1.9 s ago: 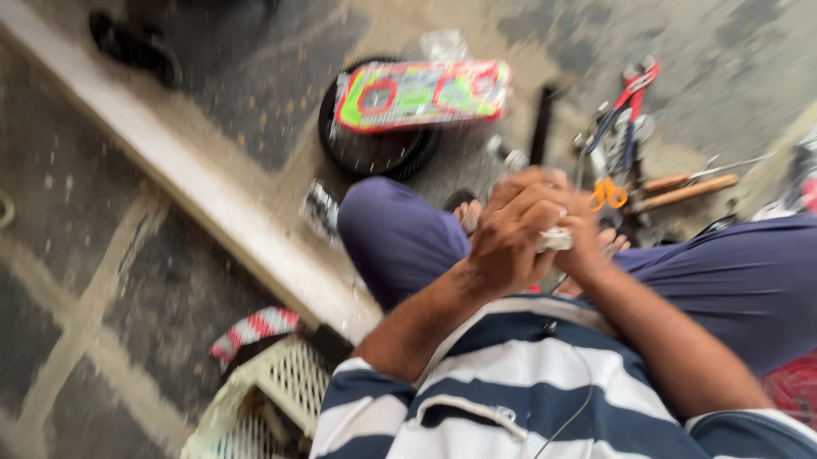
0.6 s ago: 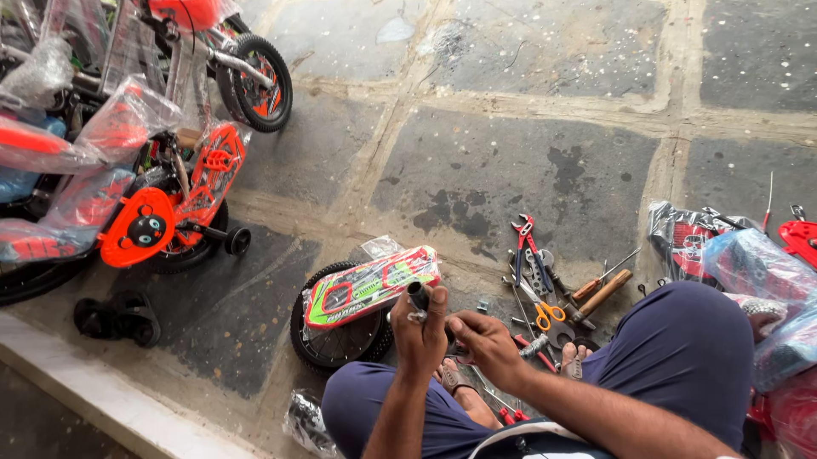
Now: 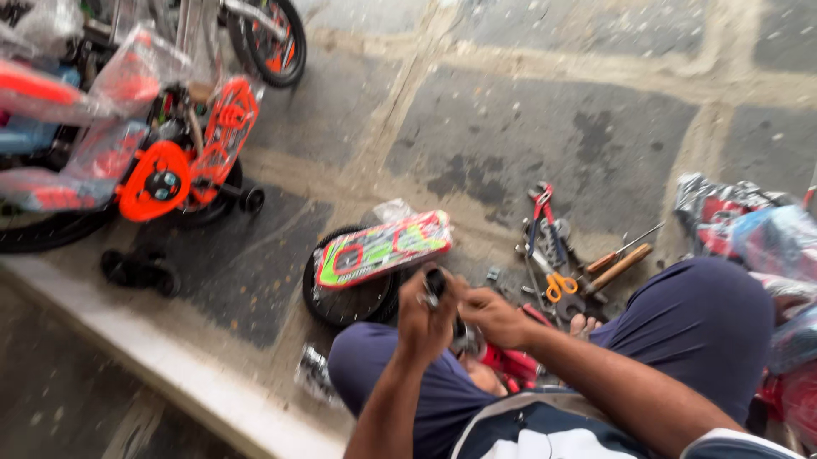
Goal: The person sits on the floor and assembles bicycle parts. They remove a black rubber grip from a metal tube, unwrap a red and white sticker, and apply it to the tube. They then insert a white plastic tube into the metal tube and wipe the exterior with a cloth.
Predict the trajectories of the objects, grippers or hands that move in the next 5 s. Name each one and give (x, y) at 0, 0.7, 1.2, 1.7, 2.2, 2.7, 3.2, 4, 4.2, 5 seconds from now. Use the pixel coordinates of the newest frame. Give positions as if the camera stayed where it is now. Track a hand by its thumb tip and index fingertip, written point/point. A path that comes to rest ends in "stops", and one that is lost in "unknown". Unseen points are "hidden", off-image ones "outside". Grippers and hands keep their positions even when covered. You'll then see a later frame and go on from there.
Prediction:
black bicycle handlebar with red pad: (457, 319) (491, 282) (508, 251) (549, 238) (594, 238) (577, 239) (490, 249) (508, 285) (512, 288) (525, 275)
crumpled clear plastic wrap scrap: (429, 298) (470, 298) (463, 326) (418, 284) hidden hidden hidden hidden hidden hidden
left hand: (459, 282)/(453, 293) (496, 302)/(491, 273) (498, 320)/(487, 316) (434, 278)/(443, 270) (464, 261)/(473, 260) (527, 308)/(499, 300) (445, 313)/(423, 304) (480, 261)/(467, 235) (467, 270)/(446, 271) (493, 286)/(494, 285)
right hand: (454, 332)/(451, 315) (496, 324)/(489, 308) (491, 269)/(496, 262) (574, 190)/(573, 194) (640, 196)/(633, 198) (654, 185)/(639, 186) (481, 305)/(480, 263) (489, 284)/(496, 273) (490, 290)/(500, 277) (505, 256)/(516, 261)

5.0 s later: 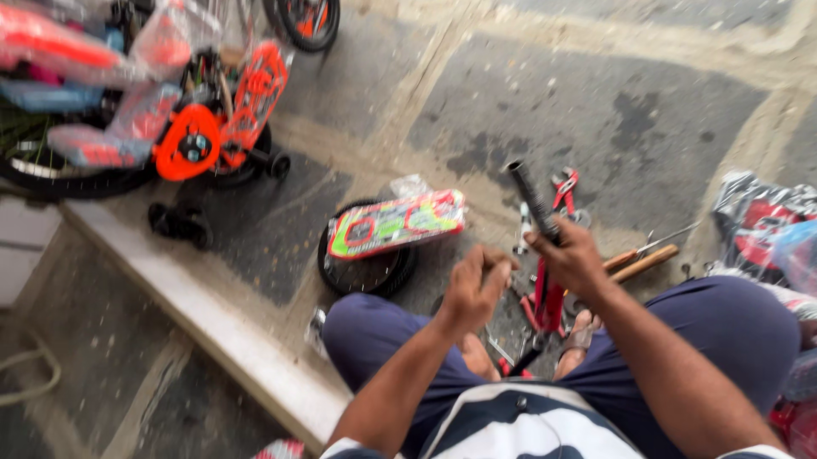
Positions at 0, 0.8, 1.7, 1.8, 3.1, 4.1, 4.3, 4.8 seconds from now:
black bicycle handlebar with red pad: (546, 255) (532, 260) (522, 267) (518, 269) (493, 306) (486, 338) (480, 331) (476, 344)
clear plastic wrap strip: hidden hidden (475, 267) (472, 266) (467, 284) (485, 308) (479, 364) (492, 384)
left hand: (506, 265)/(508, 265) (469, 210)/(479, 223) (451, 241)/(479, 228) (451, 243)/(473, 228) (447, 282)/(489, 292) (465, 321)/(499, 331) (475, 349)/(485, 359) (494, 369)/(488, 379)
right hand: (526, 234)/(539, 239) (510, 266)/(524, 244) (500, 279)/(522, 262) (499, 281)/(519, 265) (491, 334)/(484, 303) (490, 353)/(487, 329) (494, 371)/(492, 350) (494, 385)/(475, 367)

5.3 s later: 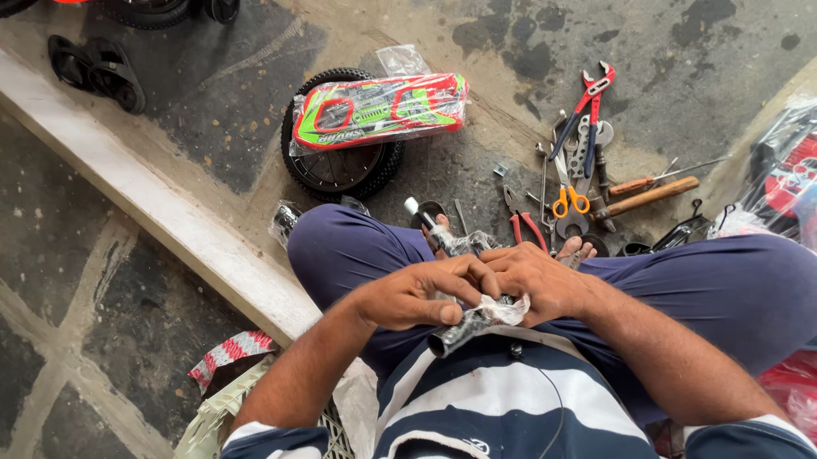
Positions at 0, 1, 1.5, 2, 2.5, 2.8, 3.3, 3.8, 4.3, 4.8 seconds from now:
black bicycle handlebar with red pad: (475, 287) (487, 237) (503, 227) (514, 229) (533, 217) (563, 165) (543, 193) (563, 188) (559, 192) (551, 192)
clear plastic wrap strip: (503, 310) (465, 234) (490, 186) (542, 185) (550, 229) (555, 253) hidden hidden hidden (455, 173)
left hand: (453, 319)/(484, 312) (466, 254)/(446, 229) (466, 179)/(462, 175) (511, 182)/(512, 169) (540, 176)/(531, 187) (597, 268)/(565, 253) (463, 132)/(467, 156) (507, 135)/(480, 155) (472, 124)/(469, 151) (440, 120)/(453, 141)
right hand: (497, 322)/(496, 299) (466, 258)/(483, 236) (481, 217)/(485, 203) (493, 210)/(511, 207) (508, 191)/(515, 170) (554, 159)/(566, 169) (513, 186)/(536, 186) (500, 182)/(532, 183) (512, 172)/(541, 184) (513, 176)/(542, 183)

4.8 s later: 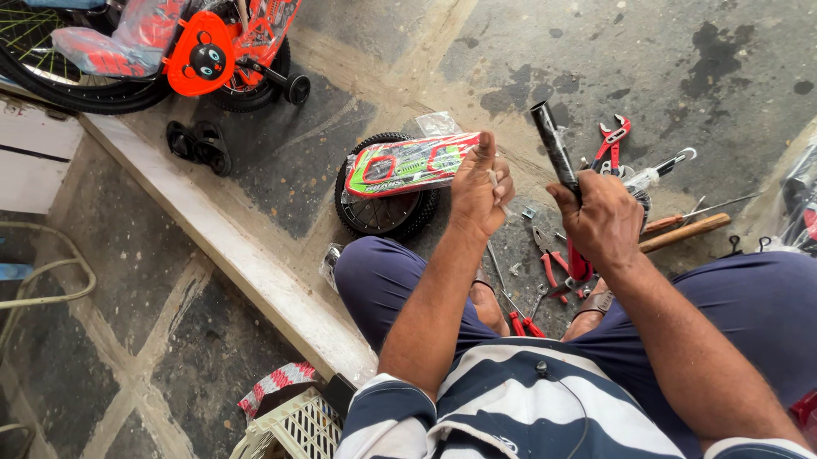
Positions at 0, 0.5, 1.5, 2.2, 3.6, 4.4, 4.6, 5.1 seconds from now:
black bicycle handlebar with red pad: (587, 201) (606, 197) (583, 219) (590, 220) (580, 208) (573, 250) (569, 269) (568, 270)
clear plastic wrap strip: (494, 185) hidden hidden hidden (593, 234) (593, 234) (601, 245) (601, 240)
left hand: (479, 138)/(492, 157) (526, 136)/(512, 149) (524, 148)/(531, 172) (520, 194)/(522, 177) (574, 241)/(566, 238) (516, 204)/(545, 167) (548, 230)/(601, 209) (547, 235)/(568, 242)
right hand: (549, 188)/(579, 194) (540, 194)/(572, 195) (543, 207)/(570, 210) (590, 196)/(588, 208) (538, 205)/(562, 204) (571, 240)/(550, 240) (588, 260)/(569, 245) (591, 257)/(563, 254)

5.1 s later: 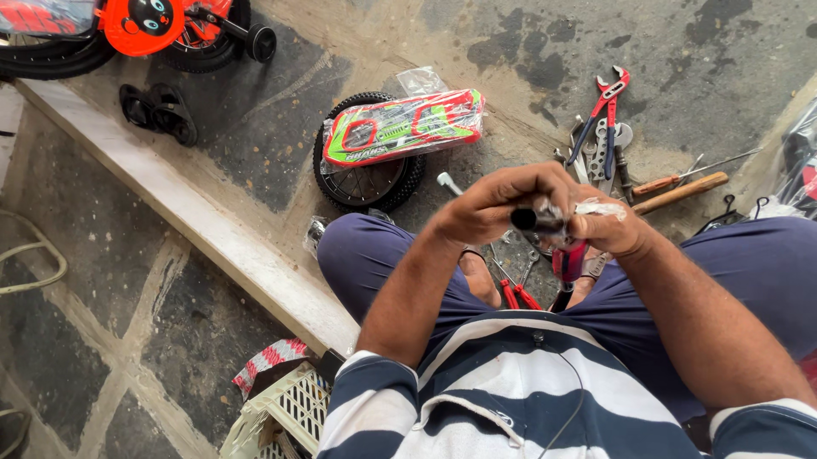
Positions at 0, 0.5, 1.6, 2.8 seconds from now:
black bicycle handlebar with red pad: (557, 240) (554, 211) (534, 187) (637, 214)
clear plastic wrap strip: (595, 209) (507, 191) hidden hidden
left hand: (537, 206)/(559, 213) (502, 180)/(516, 173) (538, 171)/(532, 189) (478, 160)/(483, 156)
right hand: (580, 226)/(551, 223) (549, 186)/(534, 203) (526, 190)/(530, 186) (537, 176)/(526, 184)

